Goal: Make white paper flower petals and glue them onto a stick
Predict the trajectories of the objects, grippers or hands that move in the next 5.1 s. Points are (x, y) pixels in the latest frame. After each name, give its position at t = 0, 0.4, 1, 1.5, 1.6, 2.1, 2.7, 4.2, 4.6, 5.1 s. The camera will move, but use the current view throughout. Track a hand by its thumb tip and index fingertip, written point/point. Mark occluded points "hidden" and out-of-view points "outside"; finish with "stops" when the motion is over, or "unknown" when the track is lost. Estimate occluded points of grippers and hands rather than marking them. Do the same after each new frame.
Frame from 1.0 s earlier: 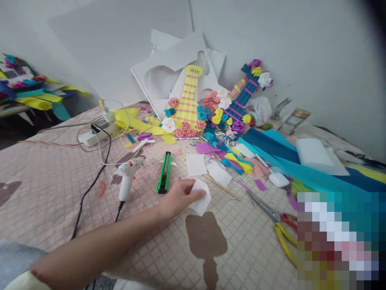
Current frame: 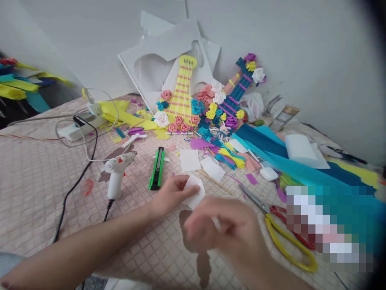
white crepe paper petal: (195, 192) (191, 188) (193, 196) (194, 196) (194, 196) (196, 196) (197, 196) (197, 201) (197, 203) (198, 199)
left hand: (202, 188)/(197, 195) (198, 181)/(197, 185) (195, 180)/(192, 180) (194, 181)/(196, 184) (195, 181)/(196, 182) (196, 184)/(196, 184) (197, 185)/(195, 185) (197, 185)/(197, 189) (197, 186)/(197, 191) (198, 186)/(197, 193)
right hand: (191, 224)/(192, 235) (197, 180)/(194, 181) (199, 184)/(196, 188) (199, 183)/(197, 186) (199, 183)/(197, 186) (200, 184)/(198, 187) (199, 184)/(198, 188) (197, 188)/(196, 192) (195, 189)/(195, 193) (198, 185)/(197, 189)

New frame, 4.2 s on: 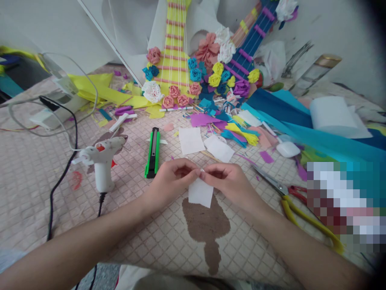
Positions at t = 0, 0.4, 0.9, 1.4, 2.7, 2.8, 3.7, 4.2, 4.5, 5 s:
white crepe paper petal: (201, 189) (201, 192) (203, 187) (204, 187) (205, 175) (203, 173) (201, 172) (198, 177) (200, 176) (201, 182)
left hand: (201, 171)/(200, 176) (200, 172)/(200, 177) (201, 172)/(201, 180) (201, 171)/(201, 179) (202, 176)/(195, 187) (200, 172)/(195, 180) (200, 174)/(199, 183) (195, 184)/(188, 194) (204, 175)/(202, 182) (205, 180)/(205, 192)
right hand: (200, 175)/(200, 179) (198, 176)/(199, 180) (201, 171)/(201, 175) (203, 171)/(202, 173) (211, 162)/(211, 164) (212, 162)/(212, 166) (210, 165)/(209, 168) (208, 167)/(205, 171) (208, 168)/(207, 169) (209, 169)/(209, 169)

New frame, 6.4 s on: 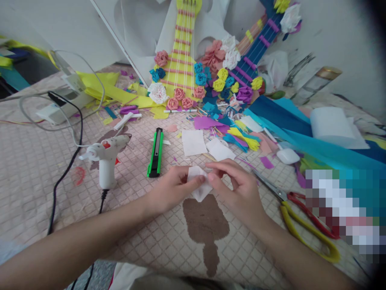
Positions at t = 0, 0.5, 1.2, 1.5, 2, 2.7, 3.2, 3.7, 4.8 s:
left hand: (205, 178)/(201, 191) (208, 184)/(201, 196) (206, 183)/(200, 197) (207, 182)/(201, 195) (204, 178)/(196, 194) (202, 175)/(193, 191) (202, 177)/(194, 192) (206, 180)/(199, 196) (198, 168)/(200, 173)
right hand: (210, 175)/(205, 169) (206, 173)/(205, 177) (208, 173)/(205, 175) (207, 173)/(204, 176) (206, 174)/(203, 176) (206, 172)/(203, 177) (207, 172)/(203, 176) (204, 175)/(203, 179) (207, 172)/(204, 176)

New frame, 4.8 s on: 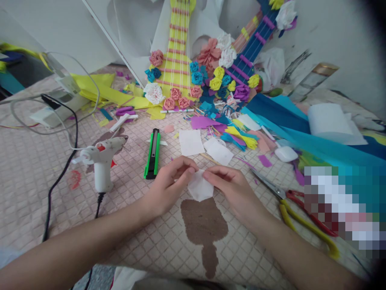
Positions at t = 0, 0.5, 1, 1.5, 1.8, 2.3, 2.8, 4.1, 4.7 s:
left hand: (194, 169)/(197, 174) (194, 168)/(197, 169) (201, 173)/(201, 176) (201, 174)/(200, 179) (200, 174)/(200, 179) (200, 176)/(199, 181) (201, 178)/(201, 186) (199, 172)/(198, 181) (202, 175)/(200, 184)

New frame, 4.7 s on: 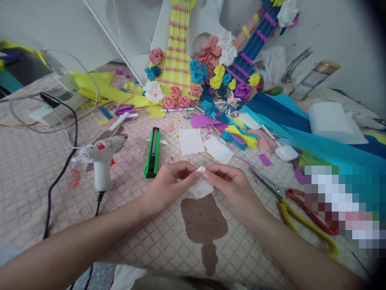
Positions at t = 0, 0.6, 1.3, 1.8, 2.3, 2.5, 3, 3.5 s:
white crepe paper petal: (201, 183) (202, 184) (200, 186) (200, 187) (201, 191) (201, 189) (197, 184) (199, 186)
left hand: (202, 174)/(200, 183) (203, 176)/(201, 183) (201, 179)/(199, 186) (201, 179)/(200, 186) (201, 182)/(200, 189) (201, 182)/(199, 189) (198, 177)/(198, 184) (199, 178)/(199, 184)

